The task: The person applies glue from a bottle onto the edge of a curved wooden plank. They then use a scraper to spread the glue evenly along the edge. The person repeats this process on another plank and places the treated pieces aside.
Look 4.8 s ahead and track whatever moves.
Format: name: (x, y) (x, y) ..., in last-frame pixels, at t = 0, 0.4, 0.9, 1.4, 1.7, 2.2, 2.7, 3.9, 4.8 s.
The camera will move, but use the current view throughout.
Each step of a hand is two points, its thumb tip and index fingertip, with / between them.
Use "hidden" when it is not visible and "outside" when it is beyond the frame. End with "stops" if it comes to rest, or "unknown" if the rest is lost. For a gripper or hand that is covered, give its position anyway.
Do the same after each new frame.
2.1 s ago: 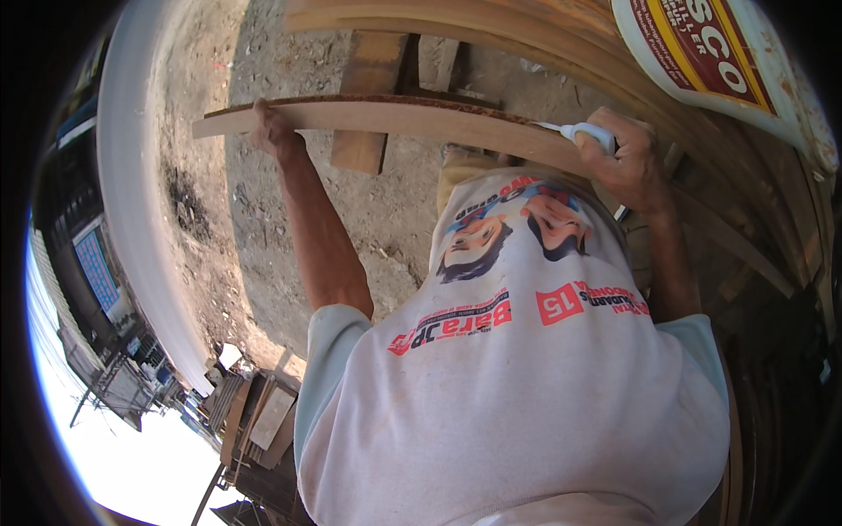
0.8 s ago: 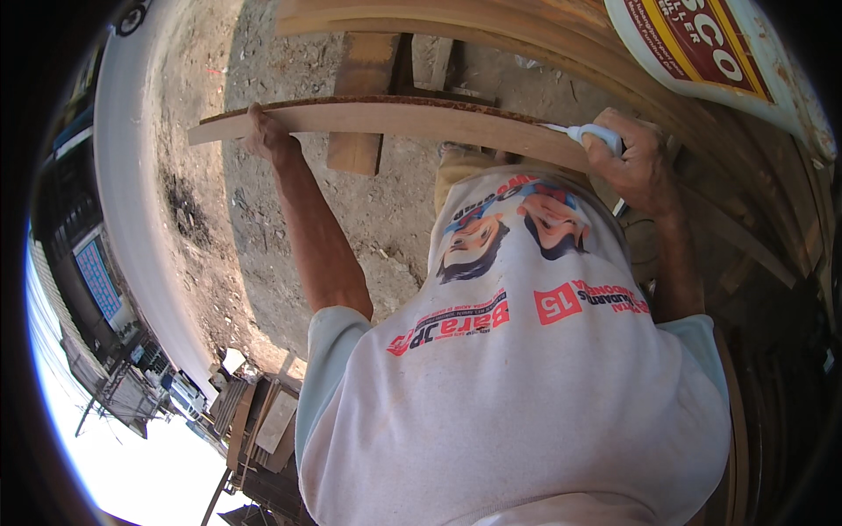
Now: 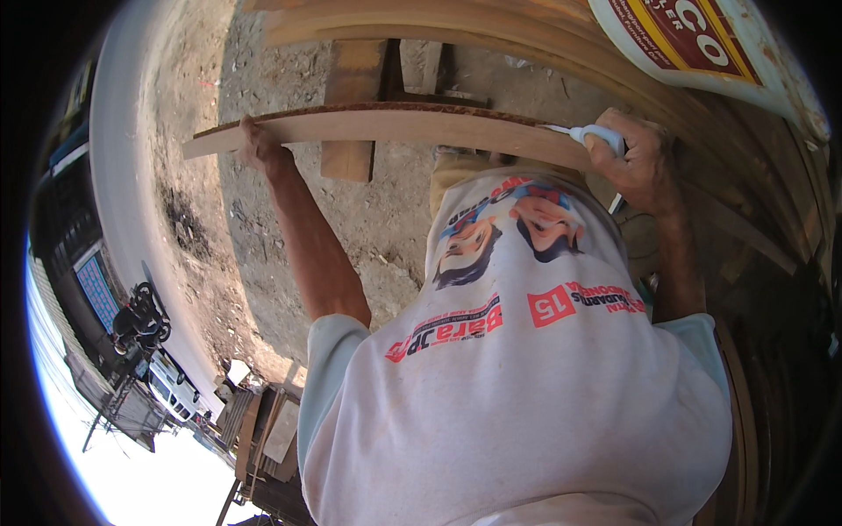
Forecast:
small white glue bottle: (601, 137) (608, 139) (612, 141) (627, 153) (632, 157) (627, 146) (632, 149) (542, 112) (523, 108)
right hand: (593, 138)/(608, 141) (600, 140)/(614, 144) (602, 141)/(616, 146) (617, 153)/(630, 158) (623, 157)/(637, 163) (618, 146)/(630, 152) (623, 150)/(633, 155) (535, 116)/(546, 116) (515, 112)/(531, 113)

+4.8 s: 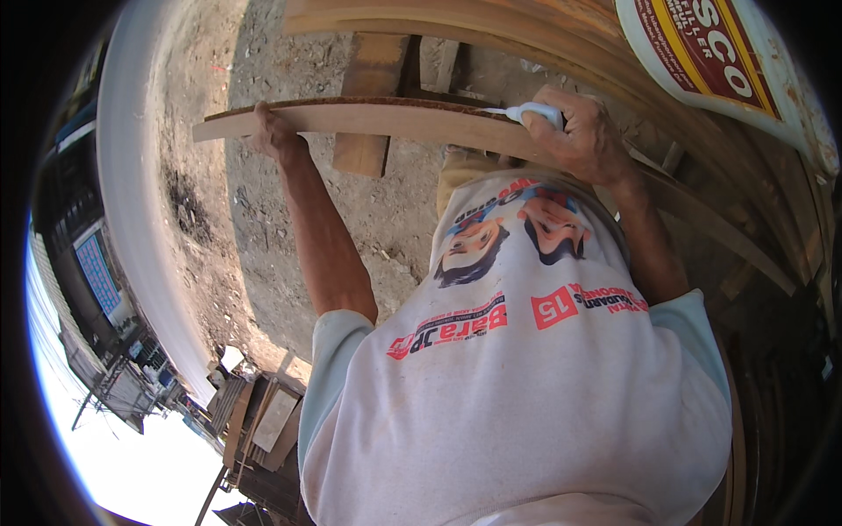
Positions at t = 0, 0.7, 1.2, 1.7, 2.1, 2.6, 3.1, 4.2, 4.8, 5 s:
long wide wooden plank: (445, 124) (444, 123) (441, 124) (457, 129) (470, 132) (462, 167) (525, 170) (509, 187) stops
small white glue bottle: (539, 114) (515, 107) (498, 104) (560, 123) (699, 216) (682, 263) (667, 250) outside outside outside
left hand: (258, 102)/(261, 111) (259, 102)/(261, 110) (262, 106)/(254, 115) (256, 111)/(252, 114) (258, 117)/(262, 107) (286, 158)/(290, 137) (284, 151)/(293, 130) (320, 157)/(326, 158) (446, 287)/(453, 290) (461, 292)/(467, 292)
right hand: (531, 118)/(546, 120) (507, 112)/(524, 114) (489, 110)/(506, 110) (558, 135)/(547, 120) (688, 217)/(692, 207) (681, 264)/(685, 256) (664, 249)/(667, 243) outside outside outside

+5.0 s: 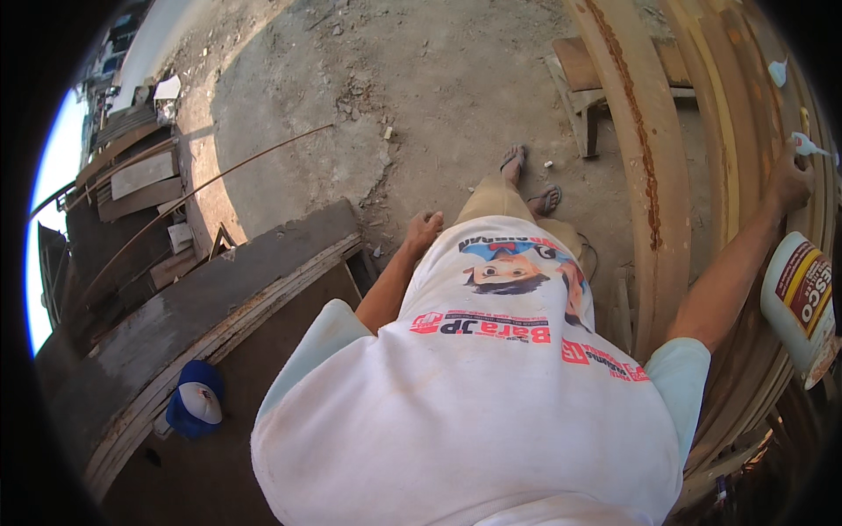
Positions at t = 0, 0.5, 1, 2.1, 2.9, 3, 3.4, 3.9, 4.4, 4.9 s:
thin reddish wooden strip: (184, 199) (184, 199) (184, 199) (221, 93) (467, 96) (491, 112) (555, 135) (576, 144) (579, 138) (583, 147)
left hand: (441, 212)/(438, 217) (417, 228)/(415, 233) (208, 198)/(207, 213) (124, 116)/(152, 86) outside (445, 3)/(486, 24) (560, 92)/(571, 106) (596, 118)/(597, 131) (606, 110)/(598, 122) (625, 126)/(607, 134)
right hand: (788, 137)/(797, 155) (655, 170)/(667, 168) (533, 234)/(539, 234) (438, 183)/(465, 160) (528, 309)/(553, 314) (537, 324)/(563, 331) (566, 364)/(584, 374) (578, 377)/(598, 383) (609, 365)/(624, 368) (619, 365)/(629, 366)

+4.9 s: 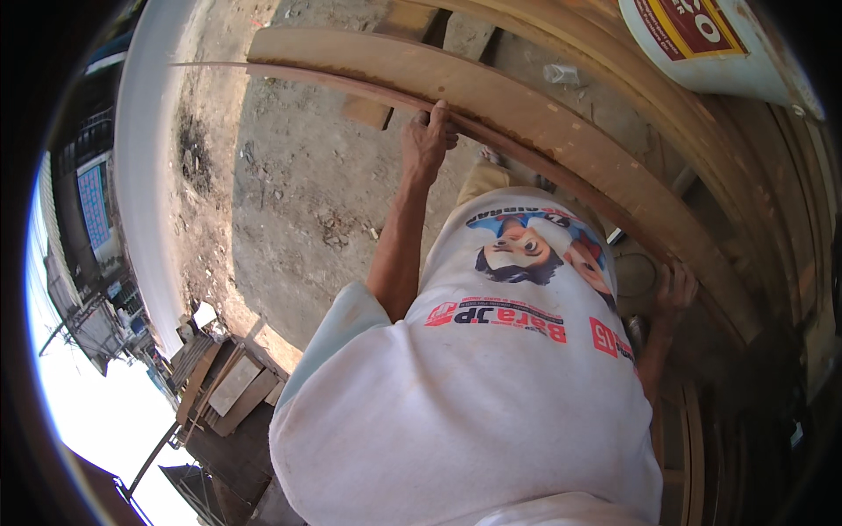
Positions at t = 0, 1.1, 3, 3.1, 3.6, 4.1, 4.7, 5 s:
thin reddish wooden strip: (474, 130) (472, 147) (469, 131) (468, 131) (472, 127) (470, 138) (471, 128) (474, 126)
left hand: (443, 102)/(447, 119) (436, 119)/(446, 134) (452, 116)/(464, 129) (451, 117)/(463, 130) (455, 113)/(467, 126) (449, 115)/(459, 128) (459, 112)/(467, 123) (461, 113)/(466, 125)
right hand: (666, 267)/(675, 261) (665, 281)/(671, 268) (650, 176)/(640, 168) (657, 165)/(647, 156) (703, 30)/(690, 13) (768, 103)/(771, 57) (496, 118)/(500, 114) (497, 127)/(499, 124)

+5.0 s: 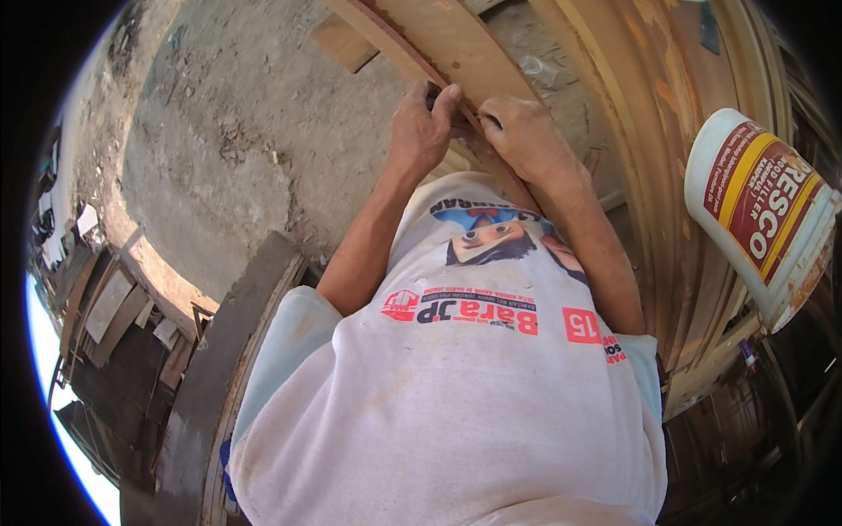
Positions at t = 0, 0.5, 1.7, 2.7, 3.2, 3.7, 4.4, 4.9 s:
left hand: (456, 87)/(449, 96) (452, 87)/(447, 94) (453, 83)/(442, 82) stops
right hand: (488, 121)/(489, 116) (490, 123)/(486, 116) (481, 117)/(483, 109) (492, 110)/(505, 105) (487, 112)/(502, 108) (497, 115)/(514, 111) (483, 117)/(503, 109) (672, 18)/(694, 16)

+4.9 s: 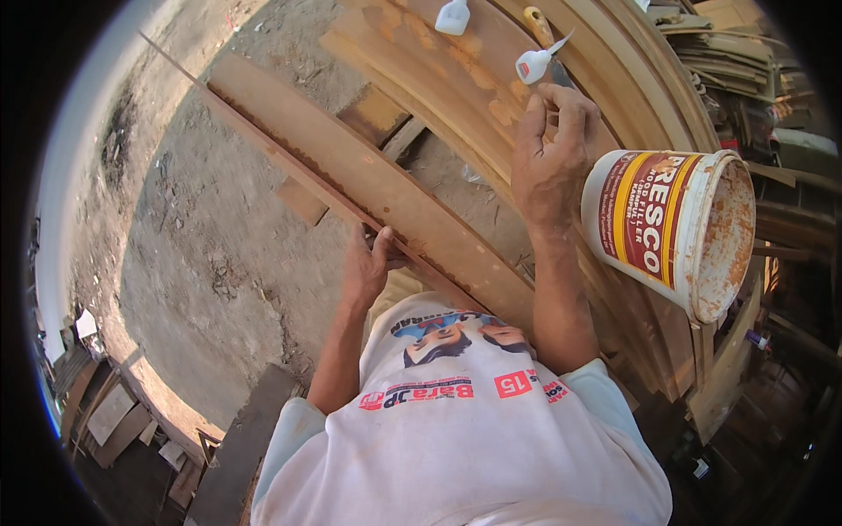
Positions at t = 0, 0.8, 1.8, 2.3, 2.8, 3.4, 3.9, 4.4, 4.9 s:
metal scraper with wooden handle: (550, 50) (633, 54) (477, 241) (413, 282) (468, 224) (451, 216) (454, 218) (461, 228) (466, 265)
right hand: (521, 110)/(537, 96) (612, 72)/(618, 75) (461, 234)/(465, 224) (424, 268)/(421, 259) (450, 228)/(456, 224) (439, 221)/(445, 221) (439, 223)/(443, 225) (448, 235)/(446, 223) (465, 263)/(453, 243)

